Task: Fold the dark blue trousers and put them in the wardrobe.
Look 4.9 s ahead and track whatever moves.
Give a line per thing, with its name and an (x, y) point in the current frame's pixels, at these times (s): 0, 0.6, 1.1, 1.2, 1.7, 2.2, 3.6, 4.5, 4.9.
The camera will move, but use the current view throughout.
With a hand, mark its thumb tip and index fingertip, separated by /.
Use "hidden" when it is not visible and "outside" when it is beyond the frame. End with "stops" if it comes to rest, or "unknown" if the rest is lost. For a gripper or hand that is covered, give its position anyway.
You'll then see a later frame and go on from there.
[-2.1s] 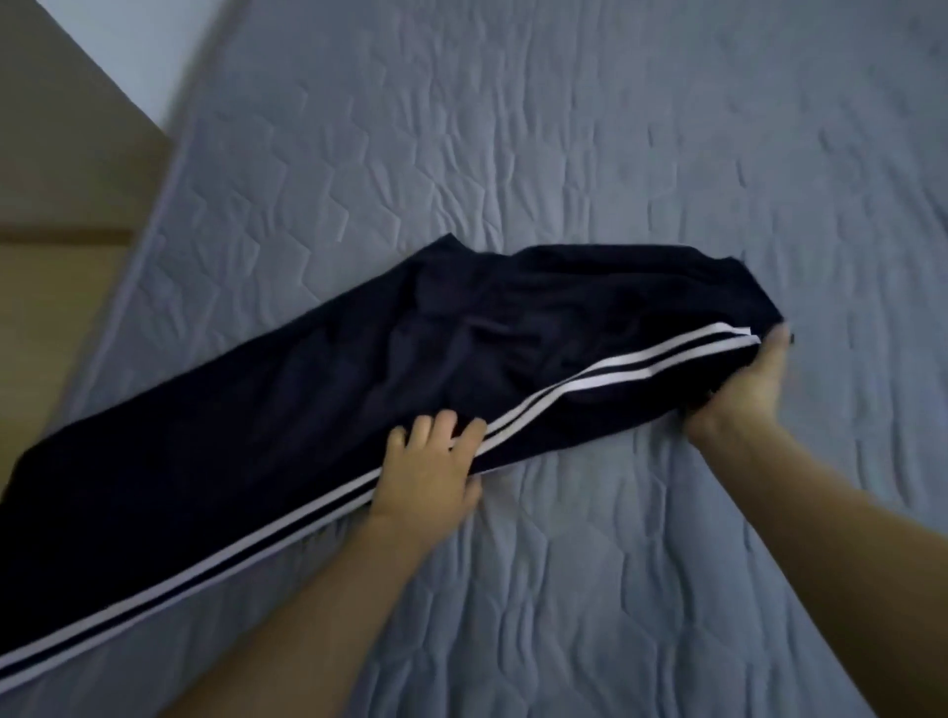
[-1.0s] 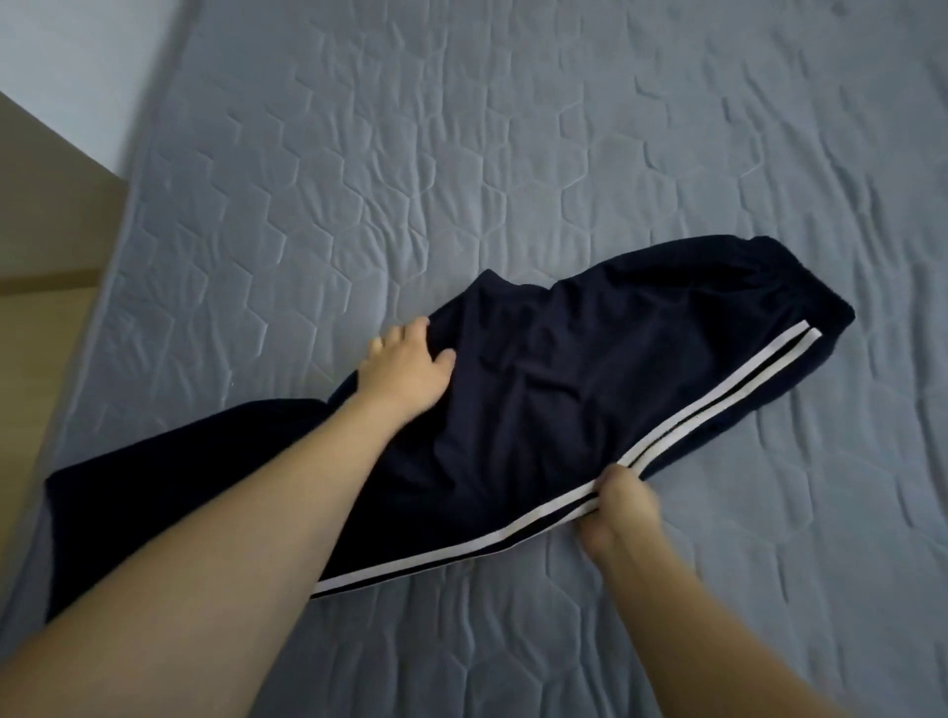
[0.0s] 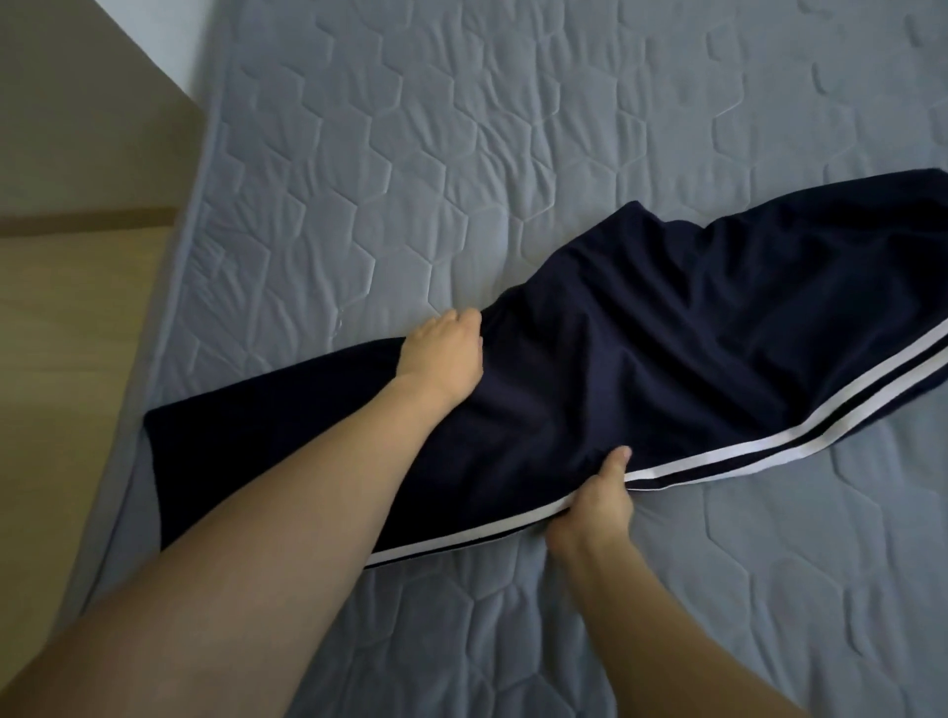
dark blue trousers with white stripes: (555, 385) (549, 387) (545, 391) (544, 380) (541, 388) (483, 401) (819, 345) (744, 323) (705, 339)
left hand: (480, 332)/(469, 331) (445, 329)/(436, 346) (422, 346)/(410, 361) (401, 319)/(388, 336) (258, 437)/(239, 445) (190, 421)/(185, 425) (935, 128)/(897, 146) (881, 187)/(833, 191) (838, 379)/(822, 313)
right hand: (616, 439)/(585, 446) (612, 441)/(580, 443) (611, 444)/(584, 449) (610, 446)/(585, 449) (477, 476)/(493, 463) (222, 533)/(222, 535) outside (940, 314)/(943, 330) (946, 316)/outside

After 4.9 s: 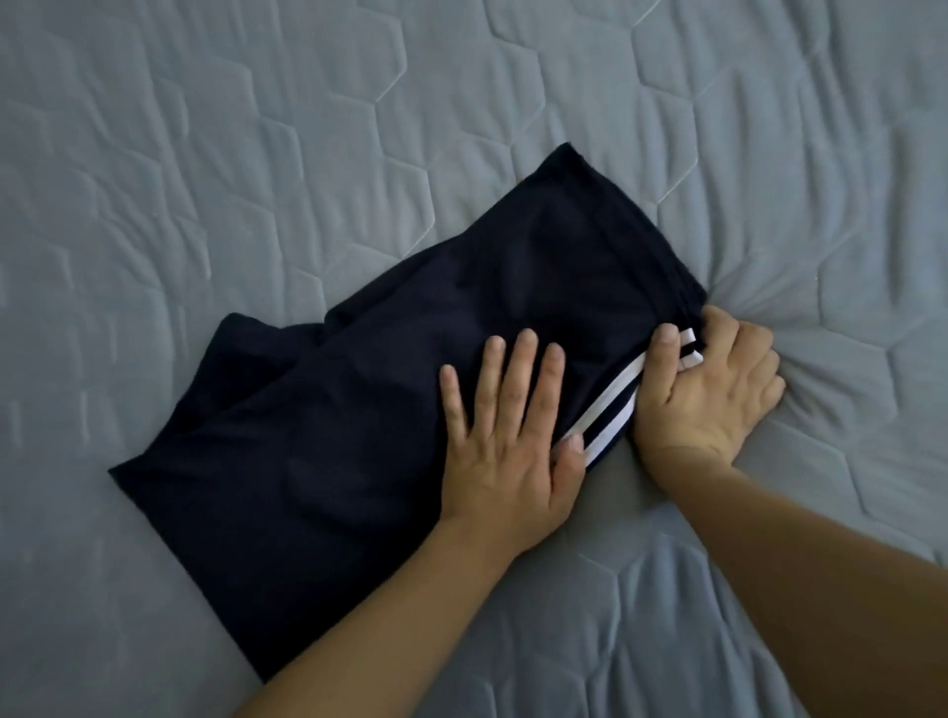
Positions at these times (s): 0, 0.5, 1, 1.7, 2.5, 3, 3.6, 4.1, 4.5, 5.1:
dark blue trousers with white stripes: (415, 415) (424, 413) (385, 460) (210, 664) (343, 540) (311, 548) outside hidden hidden hidden
left hand: (566, 431)/(539, 351) (323, 420)/(309, 349) (173, 506)/(176, 512) (140, 519)/(158, 510) (226, 470)/(206, 443) (159, 441)/(196, 459) outside/(79, 712) unknown
right hand: (670, 328)/(702, 321) (625, 377)/(685, 386) (234, 713)/outside (424, 650)/(339, 645) (439, 509)/(517, 515) (368, 550)/(391, 530) outside unknown

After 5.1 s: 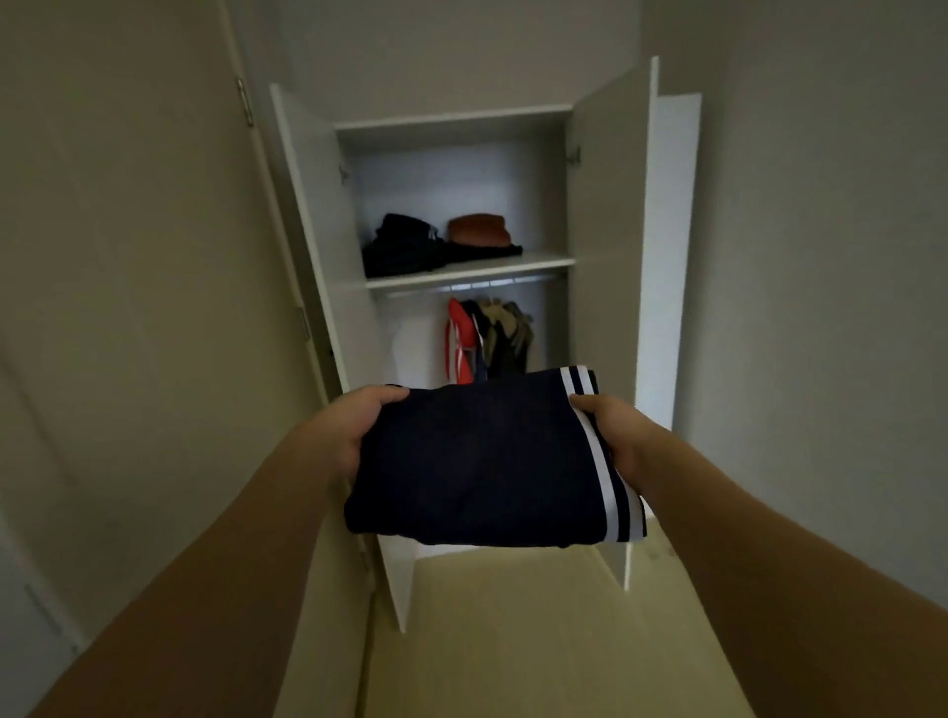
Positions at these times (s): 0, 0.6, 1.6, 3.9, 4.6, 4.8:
dark blue trousers with white stripes: (492, 462) (462, 300) (470, 231) (471, 217) (484, 213) (484, 213)
left hand: (410, 394)/(423, 409) (422, 275)/(425, 282) (445, 215)/(444, 214) (446, 207)/(443, 208) (417, 219)/(407, 215) (395, 221)/(384, 210)
right hand: (567, 401)/(557, 415) (499, 272)/(490, 278) (489, 208)/(486, 216) (493, 204)/(499, 206) (450, 219)/(452, 210) (422, 223)/(422, 211)

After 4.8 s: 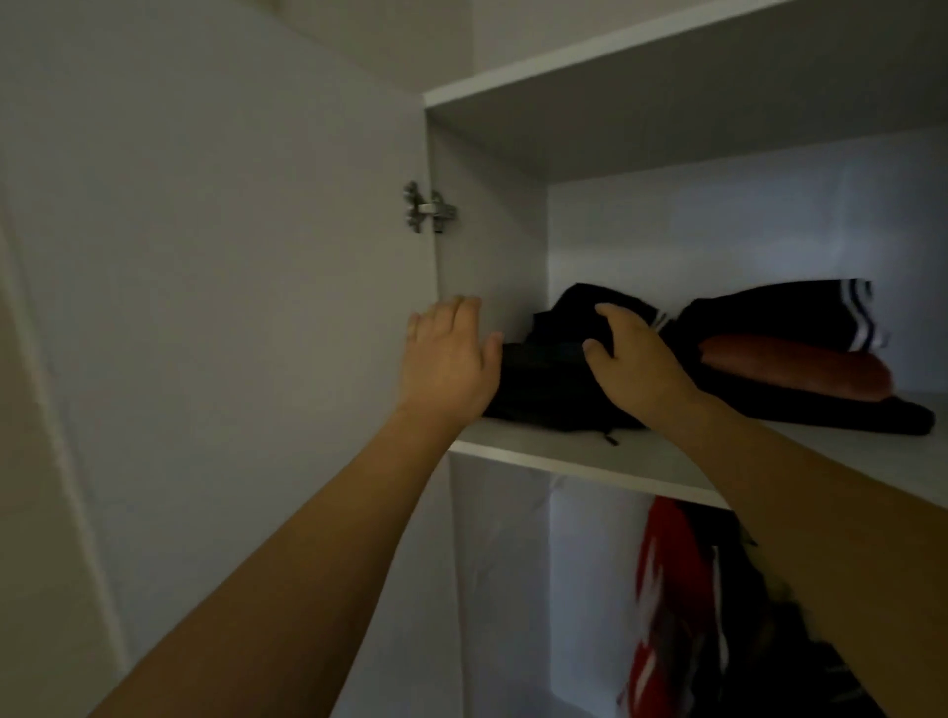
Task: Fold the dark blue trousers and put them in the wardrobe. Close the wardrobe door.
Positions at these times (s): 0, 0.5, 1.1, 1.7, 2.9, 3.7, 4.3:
white wardrobe door with black knob: (244, 385) (244, 385) (372, 475) (557, 403) (612, 524) stops
left hand: (491, 332)/(471, 297) (52, 417)/(10, 320) (232, 493)/(191, 522) (764, 412)/(622, 336) outside/(942, 331) unknown
right hand: (585, 339)/(599, 303) (310, 323)/(306, 257) (177, 374)/(196, 341) (812, 330)/(733, 261) unknown

